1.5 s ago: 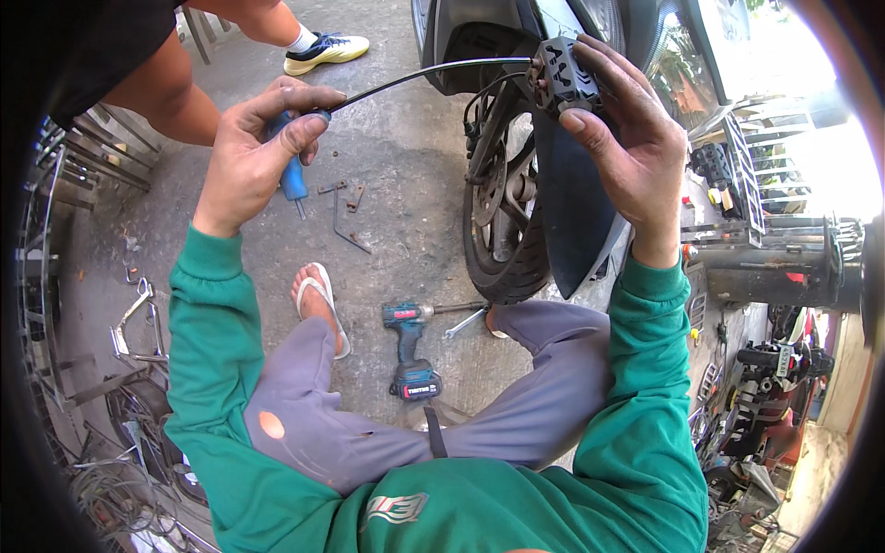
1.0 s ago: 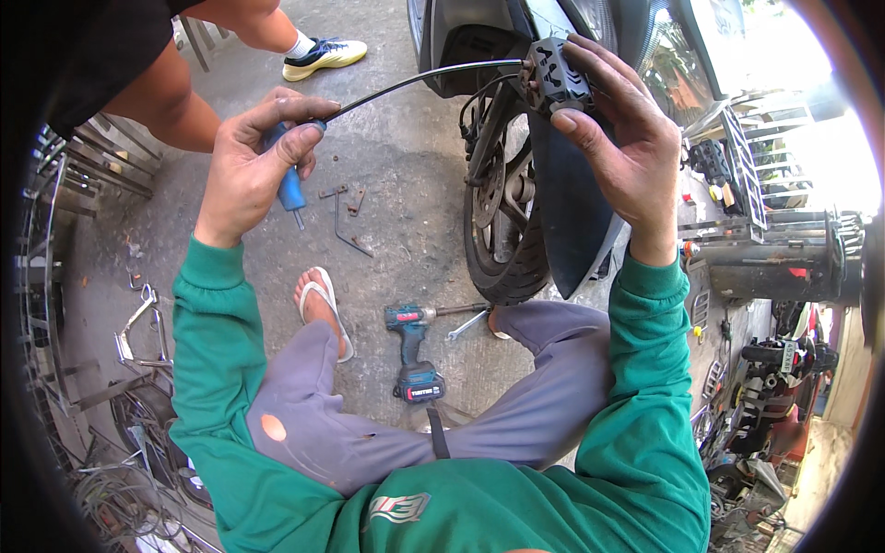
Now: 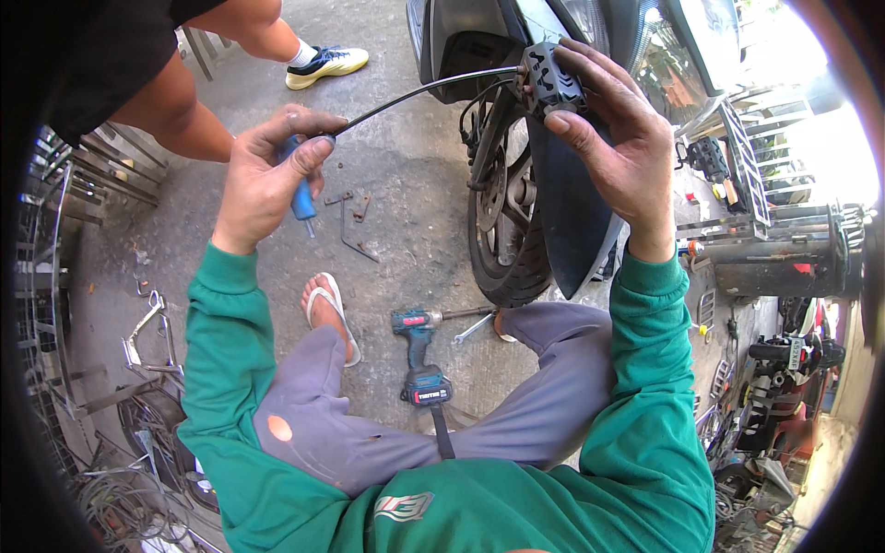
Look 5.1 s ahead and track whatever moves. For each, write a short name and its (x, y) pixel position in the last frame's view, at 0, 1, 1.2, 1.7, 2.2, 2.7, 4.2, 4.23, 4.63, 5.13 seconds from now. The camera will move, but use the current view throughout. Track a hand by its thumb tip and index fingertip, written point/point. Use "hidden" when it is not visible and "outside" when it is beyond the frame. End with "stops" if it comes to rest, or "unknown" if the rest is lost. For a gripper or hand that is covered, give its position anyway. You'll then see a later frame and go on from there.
blue T-handle hex key: (337, 131) (335, 116) (320, 88) (330, 91) (323, 99) (325, 89) (314, 77) (315, 82) (329, 82) (318, 81)
left hand: (330, 144)/(343, 127) (333, 99)/(326, 128) (319, 74)/(309, 93) (328, 85)/(315, 92) (302, 139)/(303, 99) (300, 107)/(305, 69) (281, 89)/(252, 79) (277, 91)/(255, 79) (251, 65)/(285, 104) (253, 61)/(273, 120)
right hand: (550, 119)/(565, 55) (537, 110)/(546, 50) (535, 103)/(547, 46) (540, 107)/(550, 42) (548, 108)/(564, 46) (545, 109)/(561, 48) (532, 105)/(553, 41) (532, 105)/(553, 41) (532, 103)/(556, 40) (541, 100)/(562, 39)

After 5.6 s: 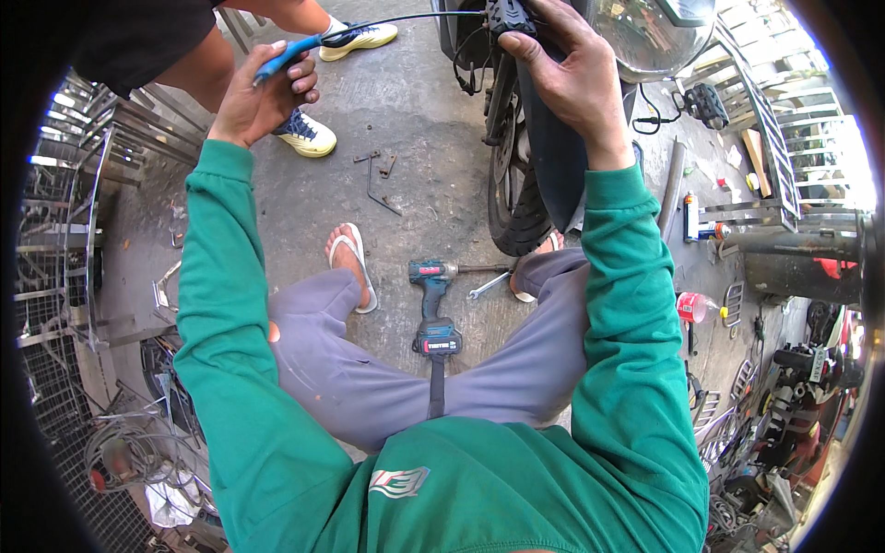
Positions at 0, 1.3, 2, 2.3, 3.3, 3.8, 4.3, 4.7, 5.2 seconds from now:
blue T-handle hex key: (324, 37) (326, 42) (325, 40) (327, 41) (317, 61) (324, 51) (333, 42) (329, 39) (321, 48)
black auxiliary light: (509, 17) (509, 17) (506, 20) (509, 18) (484, 14) (500, 16) (506, 18) (508, 24) (485, 16)
left hand: (279, 42)/(306, 57) (300, 33)/(306, 58) (298, 29)/(312, 47) (299, 31)/(307, 47) (285, 56)/(301, 67) (293, 44)/(305, 57) (307, 34)/(314, 46) (298, 36)/(309, 40) (275, 38)/(313, 41)
right hand: (506, 36)/outside (482, 16)/outside (476, 19)/outside (480, 14)/outside (454, 21)/outside (469, 15)/outside (477, 17)/outside (478, 16)/outside (453, 19)/outside

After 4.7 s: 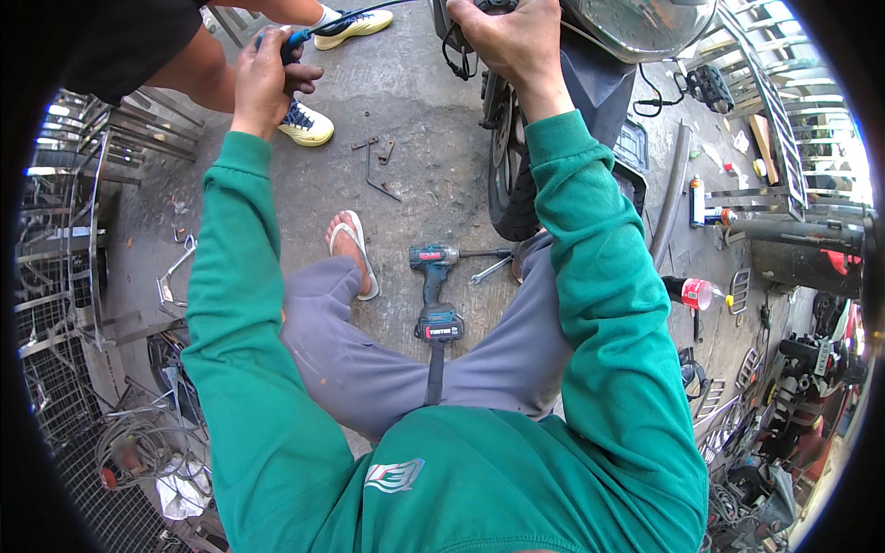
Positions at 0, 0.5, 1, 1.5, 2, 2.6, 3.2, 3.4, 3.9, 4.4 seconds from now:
blue T-handle hex key: (314, 30) (308, 39) (276, 50) (308, 45) (317, 33) (310, 19) stops
black auxiliary light: (495, 4) outside outside outside outside stops
left hand: (282, 29)/(294, 32) (261, 33)/(300, 32) (269, 31)/(296, 70) (281, 30)/(309, 60) (277, 26)/(304, 45) (254, 21)/(281, 10) (287, 19)/(306, 17) (292, 20)/(315, 17) (284, 13)/outside (283, 16)/outside
right hand: outside (437, 2)/outside (421, 7)/outside outside outside outside (458, 1)/outside stops

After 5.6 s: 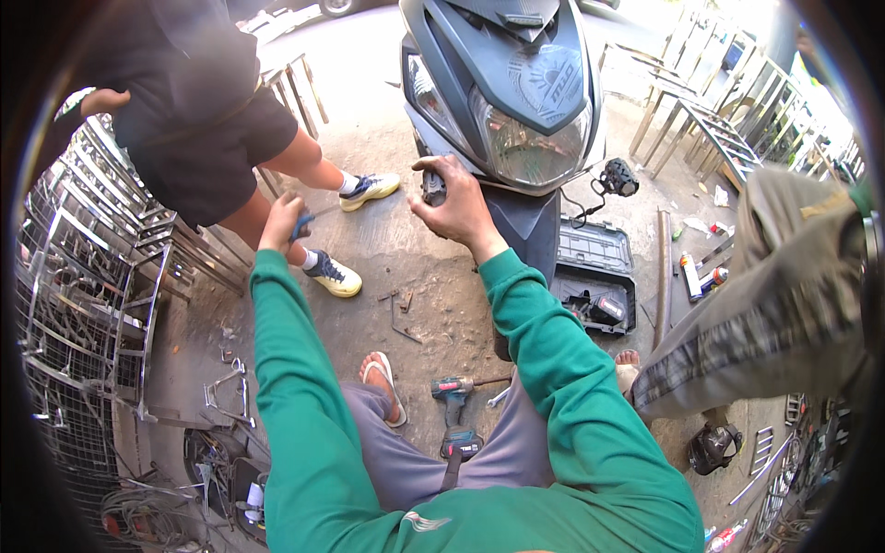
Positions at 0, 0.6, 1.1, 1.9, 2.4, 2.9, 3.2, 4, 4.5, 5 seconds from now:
blue T-handle hex key: (304, 220) (444, 331) (497, 384) (480, 388) (478, 384) (459, 407) (478, 400) hidden hidden hidden
black auxiliary light: (434, 187) (435, 195) (442, 170) (447, 165) (452, 165) (458, 161) hidden hidden (451, 172) (451, 167)
left hand: (306, 201)/(308, 199) (426, 289)/(436, 265) (474, 183)/(421, 154) (467, 176)/(441, 155) (460, 209)/(425, 157) (428, 247)/(424, 232) (466, 245)/(458, 237) (470, 195)/(446, 154) (469, 187)/(451, 159) (471, 211)/(439, 157)
right hand: (410, 201)/(418, 160) (447, 329)/(437, 288) (499, 386)/(494, 370) (477, 390)/(474, 374) (479, 389)/(476, 373) (460, 413)/(460, 396) (472, 409)/(476, 394) (462, 406)/(466, 400) stops

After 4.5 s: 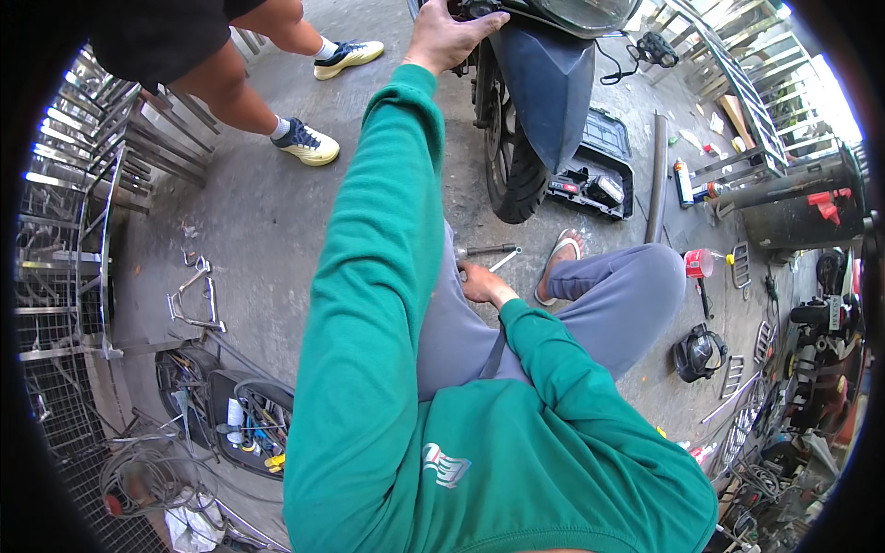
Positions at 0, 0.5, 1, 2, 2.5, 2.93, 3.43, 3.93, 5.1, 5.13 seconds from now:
blue T-handle hex key: hidden hidden (464, 261) (733, 148) (688, 106) (687, 100) (690, 95) (697, 91) (686, 91) (684, 92)
black auxiliary light: (477, 7) (477, 4) (454, 39) (491, 1) stops
left hand: (507, 16)/outside (502, 43)/outside (460, 63)/(445, 29) (693, 109)/(703, 109) (651, 67)/(668, 58) stops
right hand: (455, 275)/(458, 275) (452, 282)/(460, 270) (468, 273)/(468, 256) (752, 164)/(738, 142) (689, 113)/(689, 104) (689, 109)/(689, 100) (690, 103)/(695, 91) (698, 97)/(705, 84) (714, 80)/(696, 80) (710, 79)/(694, 81)

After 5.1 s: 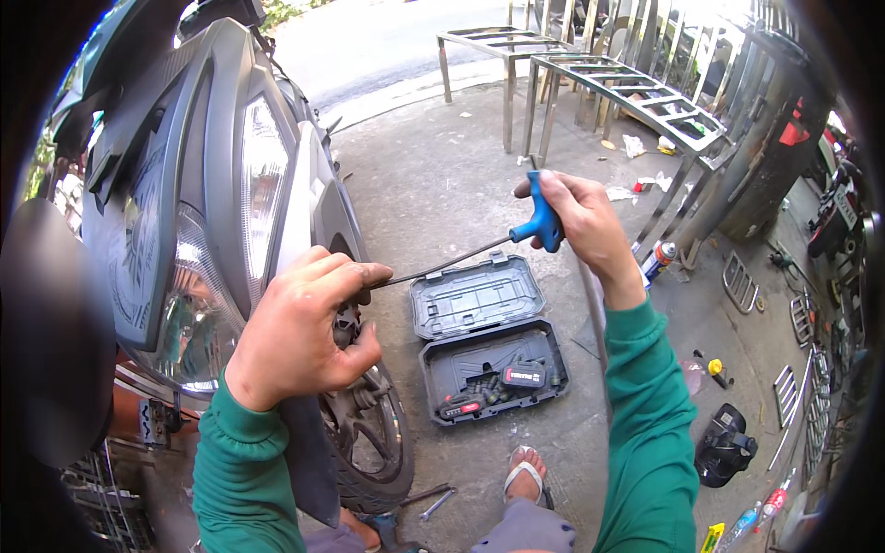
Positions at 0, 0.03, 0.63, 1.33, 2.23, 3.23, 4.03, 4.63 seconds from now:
blue T-handle hex key: (507, 239) (508, 239) (500, 239) (511, 239) (515, 230) (541, 215) (167, 396) (174, 369)
black auxiliary light: (346, 324) (346, 323) (346, 324) (352, 320) (347, 319) (340, 306) (340, 306) (368, 276)
left hand: (359, 321)/(382, 275) (358, 321)/(382, 274) (366, 329)/(382, 273) (356, 316)/(381, 273) (357, 314)/(382, 259) (357, 340)/(344, 254) (146, 453)/(132, 424) (169, 371)/(173, 369)
right hand: (541, 173)/(519, 193) (536, 174)/(519, 197) (509, 246)/(515, 221) (517, 195)/(516, 226) (512, 205)/(504, 199) (553, 192)/(545, 213) (348, 375)/(349, 326) (393, 236)/(394, 230)

